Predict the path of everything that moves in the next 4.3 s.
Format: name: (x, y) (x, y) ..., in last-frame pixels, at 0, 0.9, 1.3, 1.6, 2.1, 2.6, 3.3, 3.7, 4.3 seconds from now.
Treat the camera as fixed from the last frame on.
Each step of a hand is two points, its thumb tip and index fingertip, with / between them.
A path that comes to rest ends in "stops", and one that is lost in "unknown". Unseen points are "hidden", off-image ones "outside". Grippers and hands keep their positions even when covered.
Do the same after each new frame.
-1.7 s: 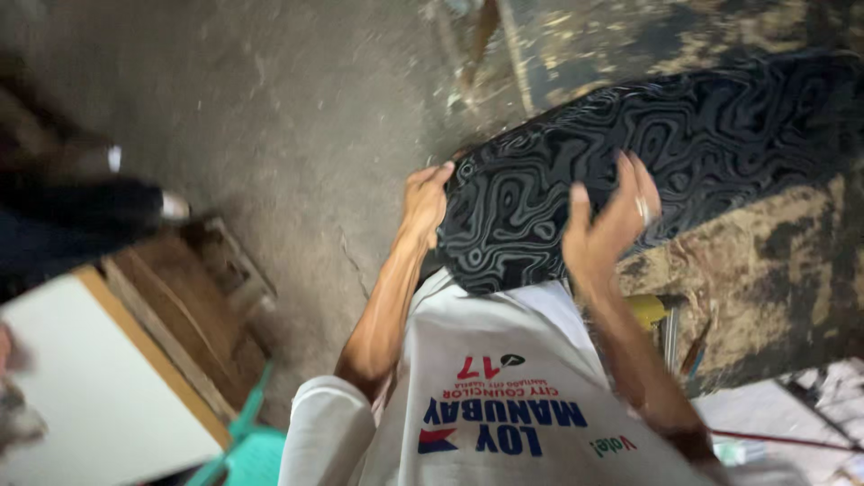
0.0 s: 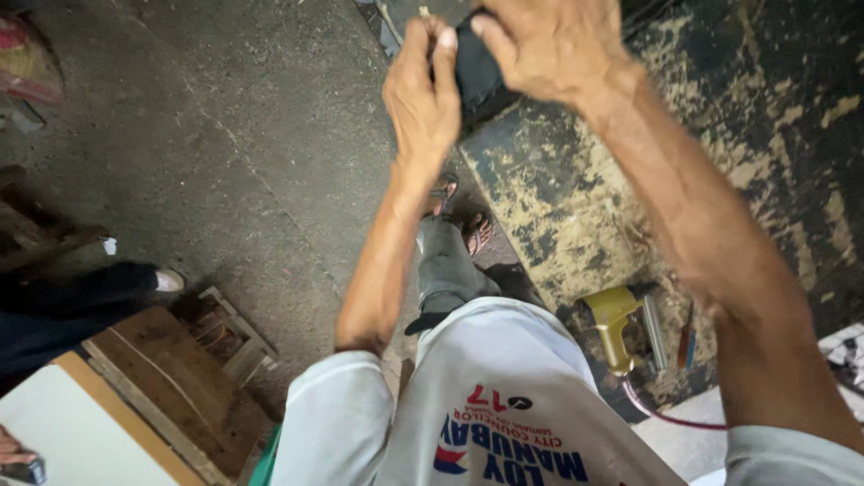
motorcycle seat with black patterned cover: (506, 47) (611, 71) (598, 152) (587, 163) (604, 172) (618, 169) (625, 168) (626, 168) (627, 157)
yellow pneumatic staple gun: (618, 324) (618, 324) (618, 324) (618, 324) (666, 300) (634, 248) (641, 250) (633, 250) (708, 299)
left hand: (447, 28)/(442, 23) (529, 159)/(521, 131) (556, 242)/(578, 221) (557, 252)/(574, 230) (572, 256)/(585, 236) (577, 261)/(589, 239) (578, 258)/(588, 236) (577, 266)/(588, 237) (619, 228)/(607, 222)
right hand: (487, 28)/(491, 12) (518, 119)/(545, 105) (595, 256)/(604, 236) (587, 335)/(628, 319) (667, 324)/(665, 340) (622, 262)/(636, 289) (624, 252)/(636, 265) (615, 250)/(634, 281) (700, 317)/(703, 339)

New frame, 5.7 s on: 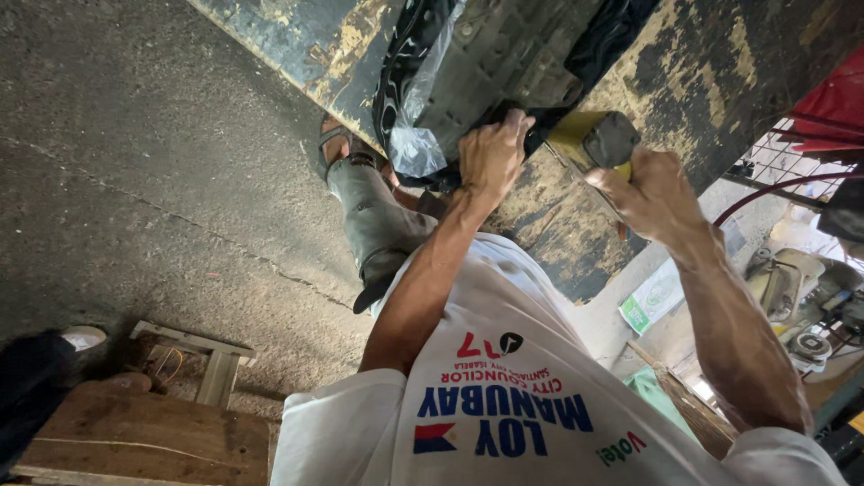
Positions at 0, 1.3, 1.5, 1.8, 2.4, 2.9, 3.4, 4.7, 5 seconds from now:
motorcycle seat with black patterned cover: (506, 54) outside outside outside outside outside outside outside outside
yellow pneumatic staple gun: (597, 149) (552, 182) (541, 186) (588, 224) (577, 209) stops
left hand: (531, 120)/(520, 123) (504, 148)/(506, 140) (489, 151)/(494, 133) (468, 94)/(448, 74) (335, 58)/(348, 53) (508, 130)/(531, 54) (506, 147)/(522, 94) (477, 22)/outside (513, 142)/(550, 28)
right hand: (595, 171)/(601, 182) (557, 193)/(552, 171) (497, 201)/(527, 173) (488, 199)/(513, 163) (503, 98)/(457, 82) (505, 106)/(483, 92) (497, 120)/(482, 99) (457, 132)/(444, 115) (471, 128)/(456, 110)

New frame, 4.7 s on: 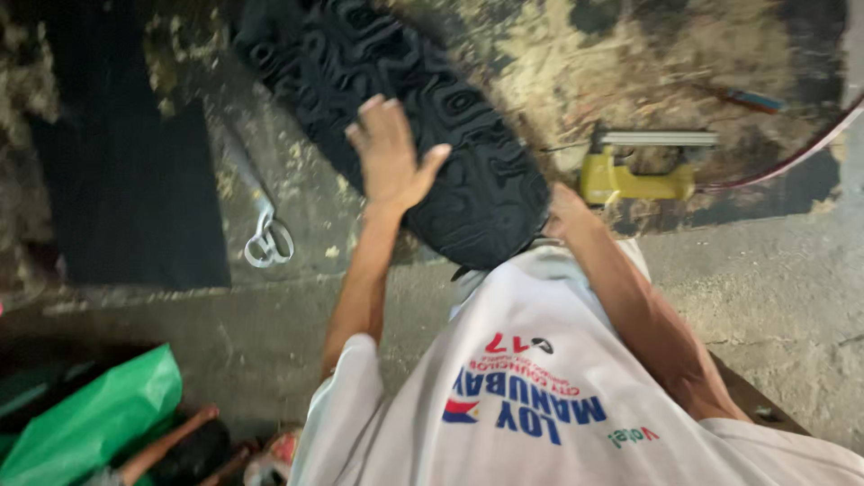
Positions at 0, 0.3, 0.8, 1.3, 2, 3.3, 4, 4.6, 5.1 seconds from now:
motorcycle seat with black patterned cover: (405, 121) (382, 117) (395, 121) (392, 113) (388, 109) (402, 118) (375, 132) (375, 226) (334, 218)
left hand: (447, 153)/(389, 109) (531, 182)/(480, 109) (459, 76)/(402, 7) (529, 228)/(540, 177) (537, 223)/(542, 175) (399, 179)/(360, 200) (374, 137)/(411, 91) (403, 237)/(422, 190) (450, 89)/(431, 79)
right hand: (530, 185)/(512, 185) (532, 175)/(512, 177) (534, 183)/(517, 184) (543, 180)/(526, 185) (555, 181)/(538, 177) (540, 160)/(513, 160) (498, 209)/(513, 191) (484, 127)/(494, 126) (444, 73)/(446, 77)

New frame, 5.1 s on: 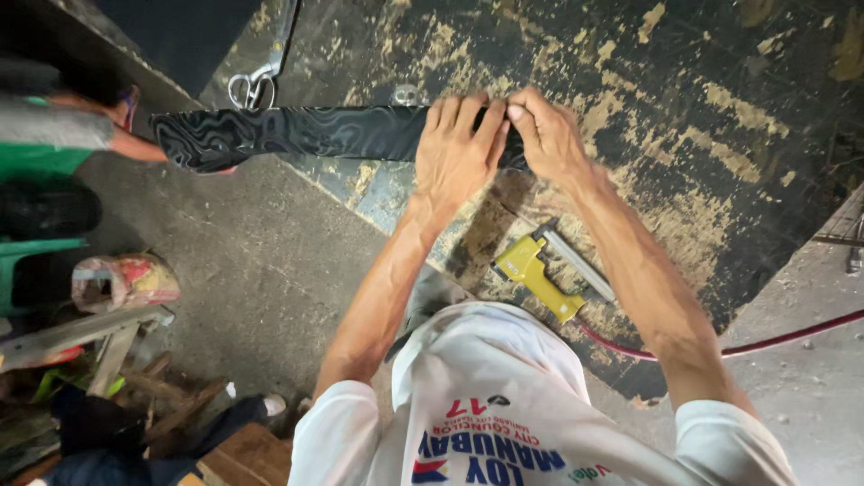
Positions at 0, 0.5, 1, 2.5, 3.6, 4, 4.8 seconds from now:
motorcycle seat with black patterned cover: (344, 135) (336, 107) (341, 114) (424, 216) (439, 233) (440, 233) (447, 235)
yellow pneumatic staple gun: (543, 274) (543, 274) (543, 274) (640, 282) (631, 222) (624, 215) (611, 214)
left hand: (504, 122)/(498, 103) (512, 85)/(498, 88) (513, 89)/(497, 96) (561, 247)/(562, 222) (582, 250)/(582, 229) (585, 248)/(584, 228) (591, 271)/(596, 254)
right hand: (514, 108)/(514, 112) (526, 101)/(524, 94) (521, 92)/(520, 106) (639, 304)/(638, 312) (634, 223)/(648, 252) (618, 220)/(643, 252) (606, 221)/(634, 254)

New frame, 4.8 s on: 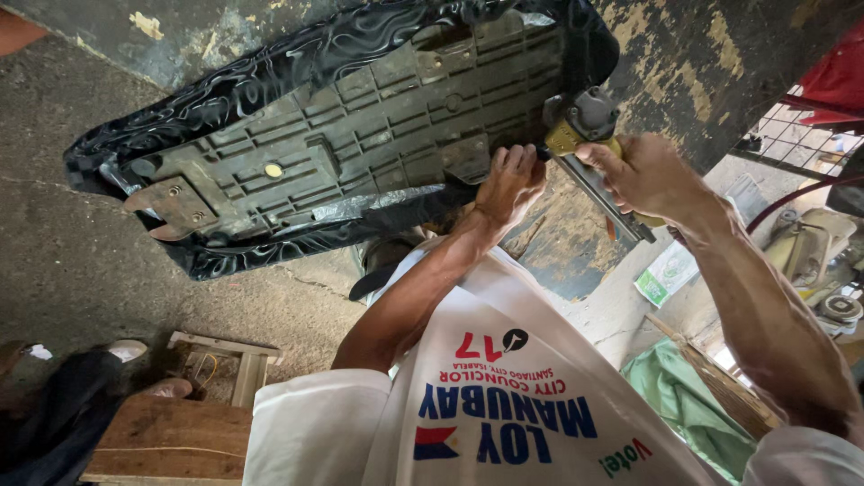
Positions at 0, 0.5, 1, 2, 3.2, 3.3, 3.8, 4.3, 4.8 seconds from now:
motorcycle seat with black patterned cover: (358, 135) (359, 135) (362, 136) (360, 106) (436, 152) (429, 160) (425, 158) (444, 148) (414, 70)
yellow pneumatic staple gun: (591, 142) (603, 153) (582, 150) (526, 203) (552, 228) stops
left hand: (528, 183)/(536, 165) (530, 187)/(529, 177) (527, 185)/(530, 171) (417, 202)/(426, 184) (472, 72)/(439, 115) (471, 79)/(438, 117) (477, 97)/(456, 114) (509, 175)/(487, 185) (504, 73)/(472, 110)
right hand: (590, 151)/(607, 188) (598, 158)/(611, 200) (575, 161)/(594, 200) (504, 220)/(539, 188) (521, 140)/(565, 89) (517, 135)/(552, 91) (503, 122)/(539, 88) (548, 184)/(490, 140) (559, 71)/(517, 49)

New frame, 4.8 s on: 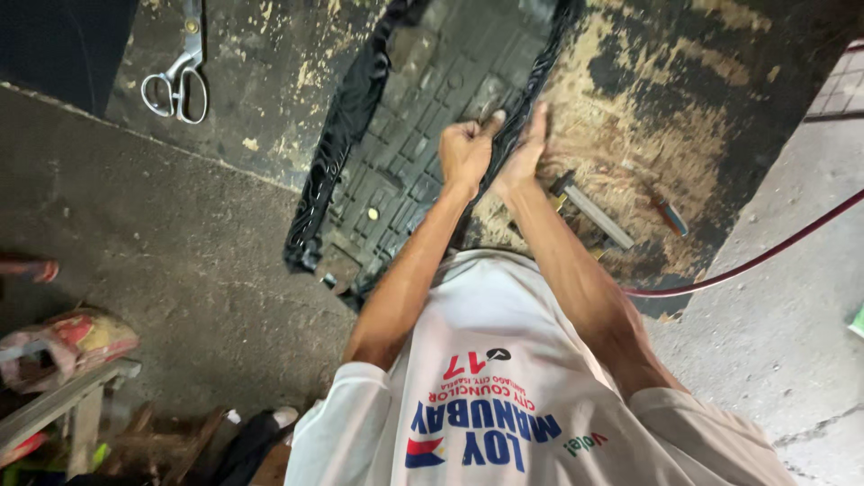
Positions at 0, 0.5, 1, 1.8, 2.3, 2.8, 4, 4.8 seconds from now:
motorcycle seat with black patterned cover: (432, 135) (430, 142) (442, 136) (442, 142) (444, 141) (441, 144) (437, 166) (439, 170)
yellow pneumatic staple gun: (583, 223) (583, 223) (583, 223) (583, 223) (583, 223) (583, 223) (599, 164) (517, 85)
small screwdriver with blue and orange handle: (667, 211) (667, 211) (633, 179) (570, 121) (561, 112) hidden hidden (625, 214)
left hand: (502, 115)/(485, 150) (488, 143)/(478, 140) (546, 108)/(537, 106) (545, 114)/(543, 115) (548, 112)/(546, 112) (548, 112)/(547, 111) (535, 127)/(524, 129) (547, 131)/(542, 130)
right hand: (550, 98)/(510, 95) (555, 138)/(552, 135) (633, 206)/(651, 193) (572, 129)/(578, 140) (559, 109)/(576, 145) (602, 96)/(593, 137) (650, 209)/(644, 221) (561, 134)/(583, 150)

